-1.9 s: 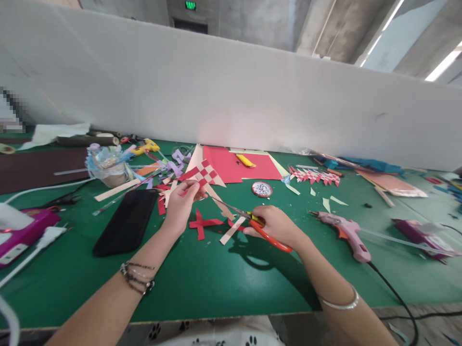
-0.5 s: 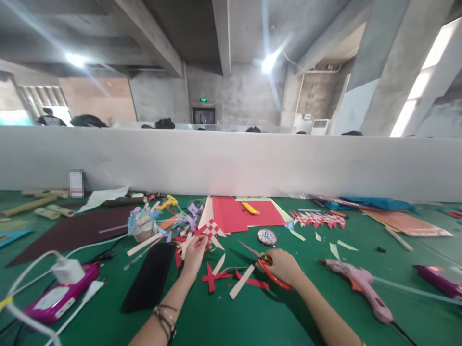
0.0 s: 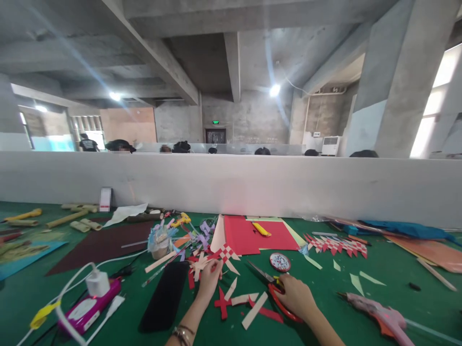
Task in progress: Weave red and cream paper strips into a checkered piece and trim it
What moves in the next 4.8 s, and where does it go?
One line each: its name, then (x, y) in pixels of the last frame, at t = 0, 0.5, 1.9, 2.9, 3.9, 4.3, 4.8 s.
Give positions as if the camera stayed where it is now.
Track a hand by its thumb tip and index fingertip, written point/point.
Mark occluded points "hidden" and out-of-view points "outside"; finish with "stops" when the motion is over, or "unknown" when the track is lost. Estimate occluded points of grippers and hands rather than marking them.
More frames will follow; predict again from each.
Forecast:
red and cream checkered woven paper piece: (225, 254) (222, 250) (220, 246) hidden (242, 258) stops
left hand: (224, 259)/(220, 271) (223, 257)/(221, 272) (216, 252)/(227, 270) unknown

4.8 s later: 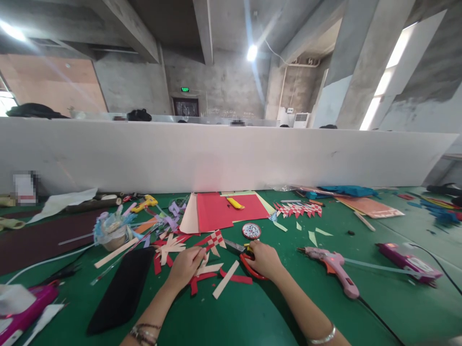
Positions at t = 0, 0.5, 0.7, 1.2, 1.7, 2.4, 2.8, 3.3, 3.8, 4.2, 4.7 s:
red and cream checkered woven paper piece: (214, 238) (215, 242) (215, 241) (216, 244) (217, 247) (223, 248) (227, 255) (227, 254) (223, 249) (219, 245) (217, 243)
left hand: (205, 248)/(205, 263) (205, 249)/(204, 266) (205, 250)/(204, 266) (206, 252)/(207, 270) (206, 255)/(206, 273) (211, 253)/(208, 273) (214, 257)/(212, 273) (213, 256)/(210, 271) (210, 253)/(206, 268) (207, 250)/(203, 266) (206, 248)/(202, 264)
right hand: (248, 257)/(251, 253) (247, 257)/(251, 254) (247, 258)/(251, 255) (248, 257)/(250, 256) (248, 257)/(250, 256) (250, 262)/(250, 260) (249, 249)/(247, 252) (249, 251)/(245, 255) (248, 247)/(249, 257) (252, 244)/(251, 248) (259, 236)/(256, 237)

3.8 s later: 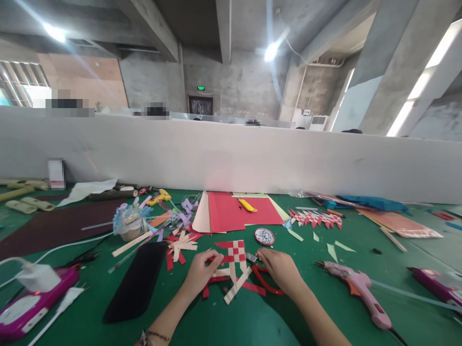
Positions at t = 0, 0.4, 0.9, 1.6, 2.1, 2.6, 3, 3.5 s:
red and cream checkered woven paper piece: (236, 252) (232, 247) (230, 245) (242, 264) (245, 263) (245, 263) (247, 263) (249, 259)
left hand: (223, 254)/(218, 269) (221, 251)/(215, 266) (220, 249)/(214, 264) (189, 273)/(192, 269) (127, 300)/(114, 277) (130, 300)/(116, 276) (128, 316)/(113, 283) (143, 304)/(123, 278)
right hand: (261, 252)/(261, 262) (265, 249)/(264, 253) (275, 243)/(270, 243) (246, 262)/(241, 266) (249, 262)/(243, 266) (249, 262)/(242, 263) (250, 260)/(242, 262) (253, 258)/(245, 261)

